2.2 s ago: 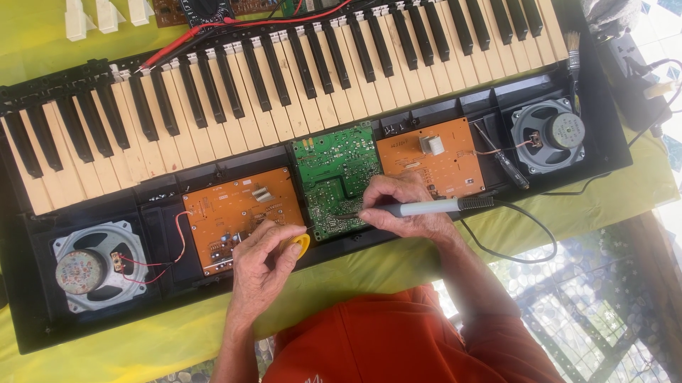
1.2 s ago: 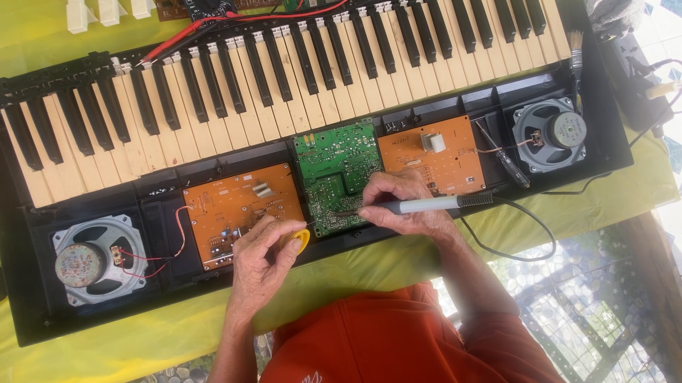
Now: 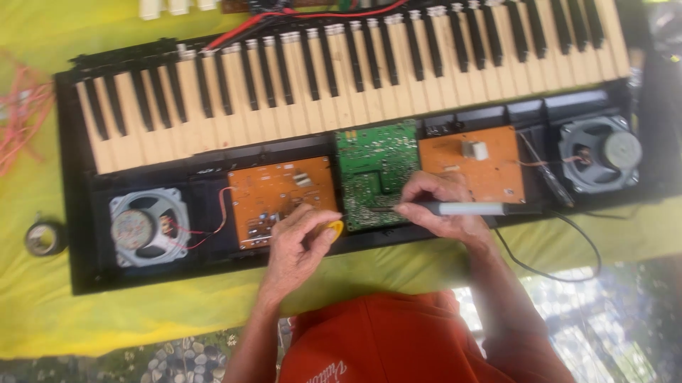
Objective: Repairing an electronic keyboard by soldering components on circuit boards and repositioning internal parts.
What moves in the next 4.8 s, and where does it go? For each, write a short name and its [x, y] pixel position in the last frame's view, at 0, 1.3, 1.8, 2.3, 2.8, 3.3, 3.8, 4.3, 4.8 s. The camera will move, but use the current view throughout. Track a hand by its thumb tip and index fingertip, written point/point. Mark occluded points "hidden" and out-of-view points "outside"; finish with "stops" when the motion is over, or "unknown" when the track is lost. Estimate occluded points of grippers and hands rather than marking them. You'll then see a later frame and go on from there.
grey soldering iron: [456, 209] [460, 203] [454, 201] [463, 185] [456, 190] stops
right hand: [395, 203]/[402, 207] [411, 206]/[413, 200] [414, 222]/[408, 198] [412, 198]/[409, 184] [403, 204]/[407, 194] [403, 203]/[406, 194] [401, 204]/[405, 195] stops

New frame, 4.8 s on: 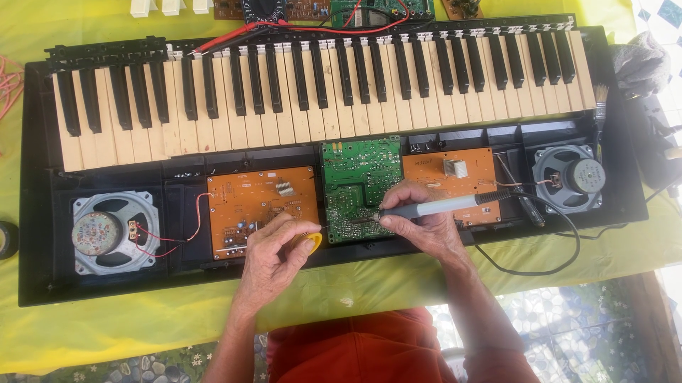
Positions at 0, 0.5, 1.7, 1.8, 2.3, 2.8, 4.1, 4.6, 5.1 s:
grey soldering iron: [433, 206] [433, 208] [432, 207] [433, 208] [432, 210] [431, 208] [445, 212] [467, 209] [445, 208]
right hand: [380, 219]/[385, 208] [378, 221]/[384, 209] [377, 221]/[383, 210] [379, 219]/[386, 207] [379, 221]/[386, 211] [378, 223]/[384, 211] [397, 214]/[400, 206] [446, 190]/[424, 214] [400, 212]/[404, 191]

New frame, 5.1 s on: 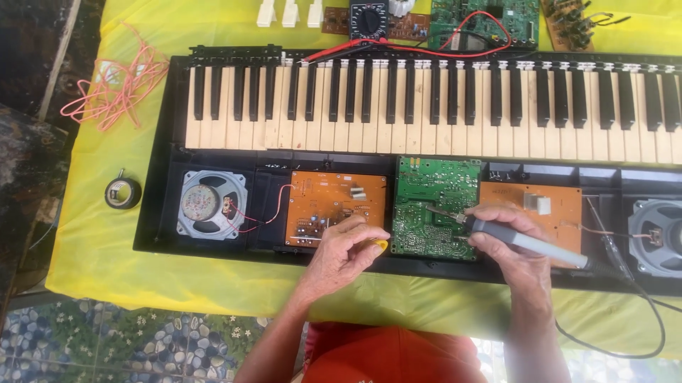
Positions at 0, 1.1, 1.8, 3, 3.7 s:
grey soldering iron: [522, 242] [509, 240] [508, 239] [505, 240] outside
right hand: [472, 236]/[479, 216] [457, 236]/[458, 228] [456, 233]/[458, 225] [454, 240]/[454, 233] outside

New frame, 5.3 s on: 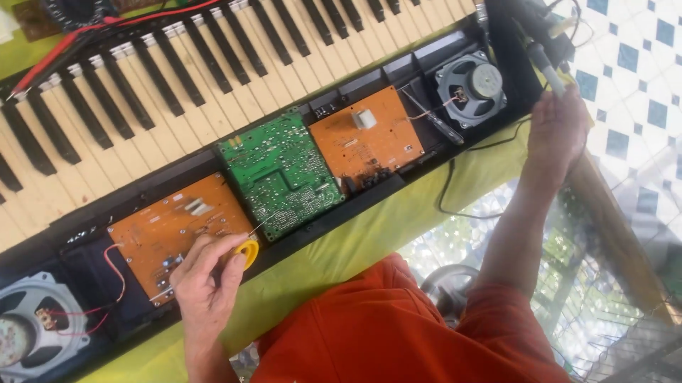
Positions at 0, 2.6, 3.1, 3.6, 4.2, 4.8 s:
grey soldering iron: [547, 70] hidden hidden hidden hidden [509, 77]
yellow solder wire spool: [246, 253] outside outside outside hidden hidden
left hand: [240, 254]/[241, 236] outside outside outside outside [254, 169]/[247, 154]

